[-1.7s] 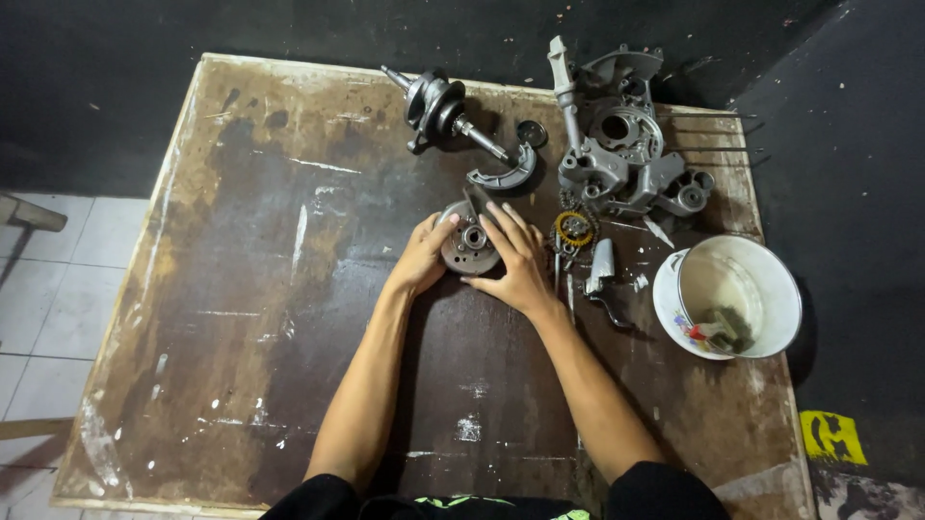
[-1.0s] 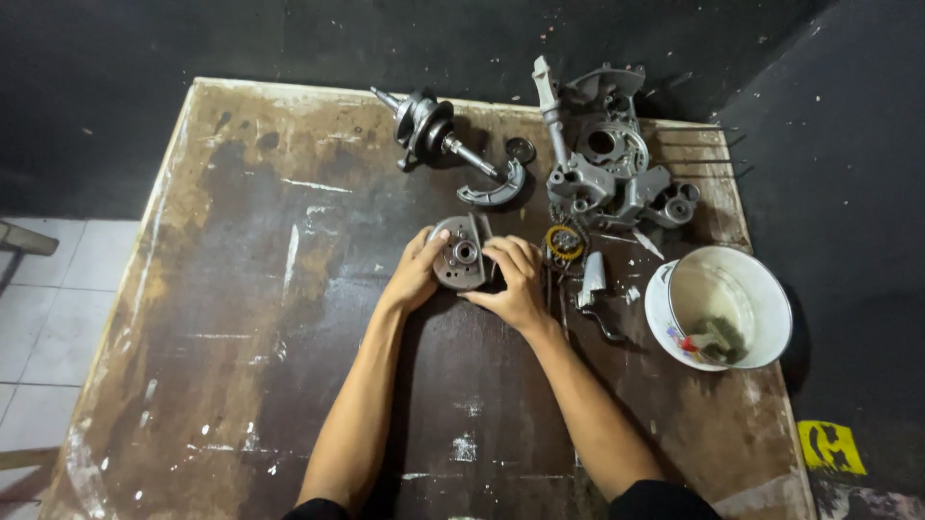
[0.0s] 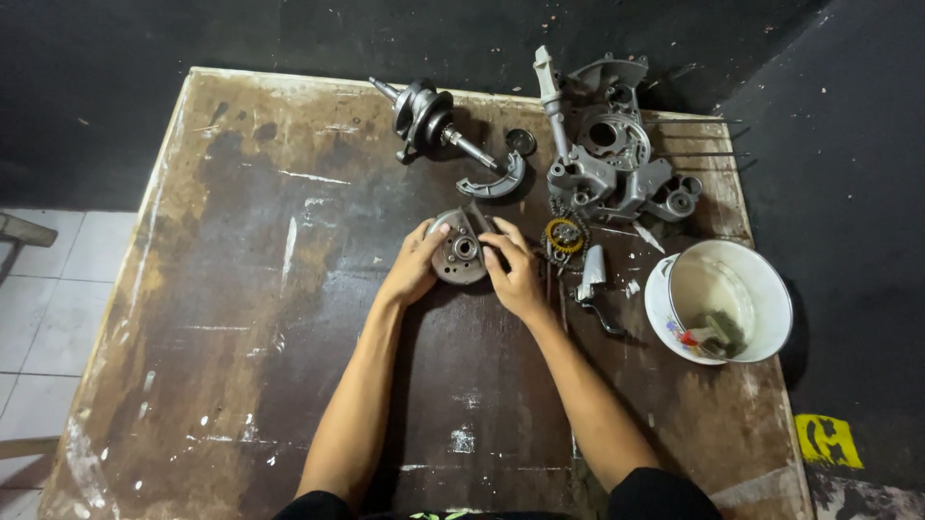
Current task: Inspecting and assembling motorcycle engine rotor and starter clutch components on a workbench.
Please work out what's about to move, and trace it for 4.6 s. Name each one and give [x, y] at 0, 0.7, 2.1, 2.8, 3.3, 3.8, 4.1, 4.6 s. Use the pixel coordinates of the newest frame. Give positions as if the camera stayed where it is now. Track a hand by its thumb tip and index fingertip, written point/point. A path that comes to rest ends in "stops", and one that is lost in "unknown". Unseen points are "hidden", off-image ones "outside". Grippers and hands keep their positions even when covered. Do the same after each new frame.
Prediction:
folded piece of sandpaper: [478, 224] [485, 233] [487, 239] [487, 235] [495, 265] [501, 269] [491, 236] [490, 243]

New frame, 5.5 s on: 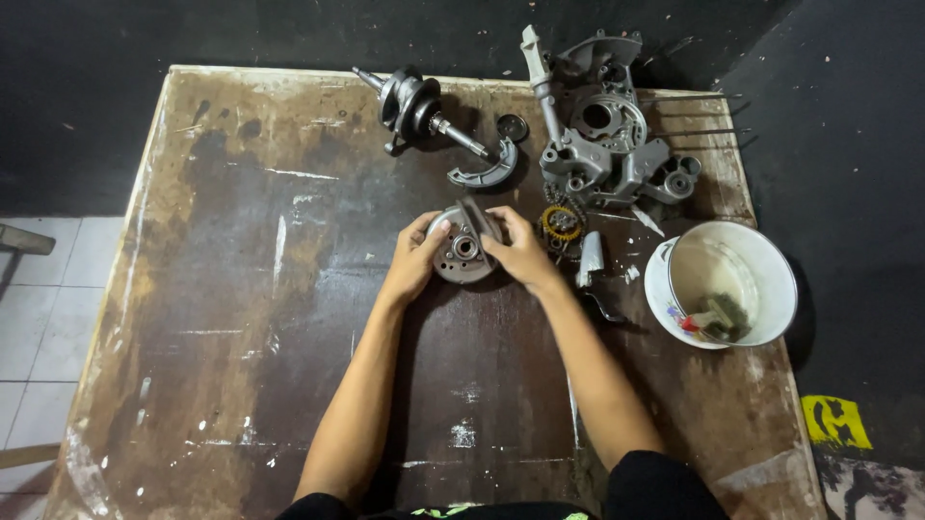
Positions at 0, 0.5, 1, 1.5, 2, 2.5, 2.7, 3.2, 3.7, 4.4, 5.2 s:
folded piece of sandpaper: [478, 225] [490, 238] [490, 253] [480, 221] [494, 252] [481, 226] [491, 240] [498, 259] [485, 230] [481, 225] [500, 266]

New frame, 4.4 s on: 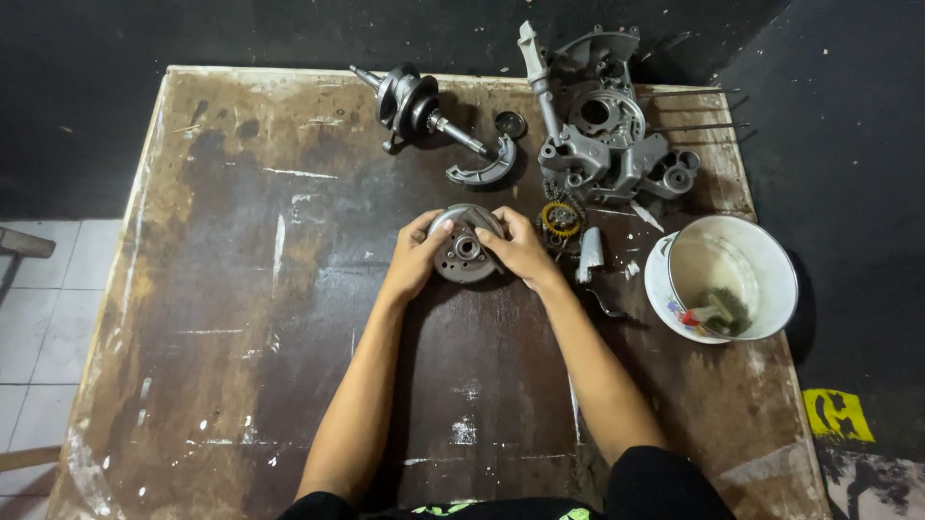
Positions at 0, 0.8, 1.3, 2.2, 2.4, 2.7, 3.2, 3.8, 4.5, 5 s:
round metal flywheel rotor: [465, 244] [466, 244] [466, 242] [466, 240] [465, 240] [459, 233] stops
folded piece of sandpaper: [481, 222] [501, 264] [497, 266] [492, 229] [493, 229] [481, 228] [478, 227] [463, 211] [454, 229] [457, 218]
left hand: [449, 224]/[456, 214] [448, 223]/[455, 213] [447, 221]/[455, 213] [449, 220]/[457, 213] [446, 219]/[454, 213] [434, 211]/[445, 210] [432, 214]/[442, 210] [425, 214]/[443, 214] stops
right hand: [478, 239]/[481, 230] [484, 246]/[481, 227] [482, 249]/[482, 222] [479, 230]/[482, 212] [482, 228]/[496, 203] [472, 235]/[474, 220] [481, 230]/[476, 204] [462, 241]/[466, 213] [451, 250]/[456, 225] [453, 246]/[463, 221]

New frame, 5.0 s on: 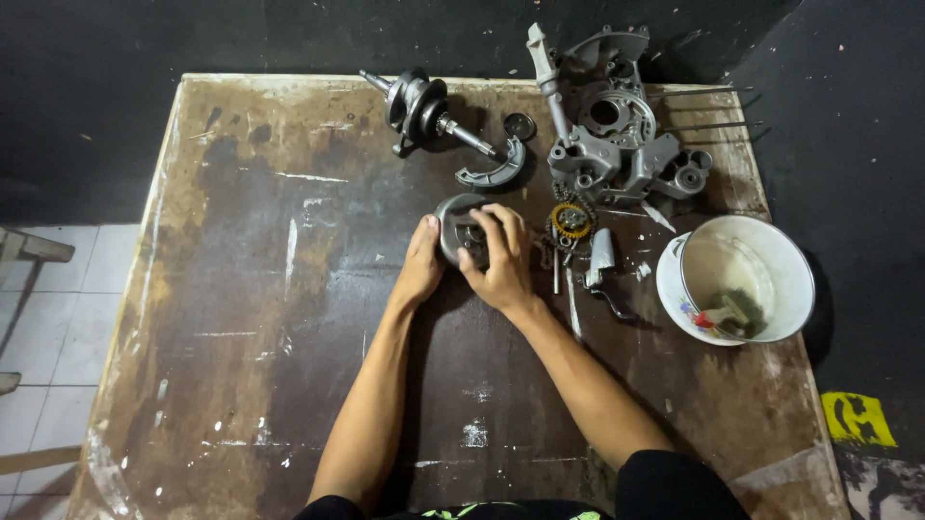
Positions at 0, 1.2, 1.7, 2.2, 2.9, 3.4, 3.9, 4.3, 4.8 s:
folded piece of sandpaper: [465, 221] [459, 228] [458, 225] [454, 217] [457, 219] [454, 238] [462, 220] [456, 236] [461, 223]

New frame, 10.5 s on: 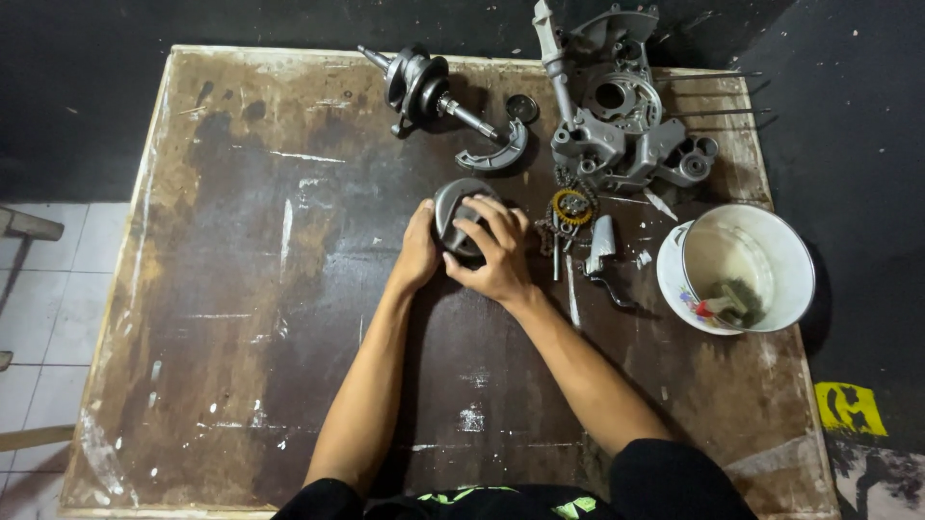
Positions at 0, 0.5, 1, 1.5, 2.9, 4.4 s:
left hand: [426, 203]/[449, 209] [426, 201]/[455, 200] [426, 202]/[457, 199] [426, 203]/[455, 207] [434, 202]/[457, 205] [430, 250]/[436, 225]

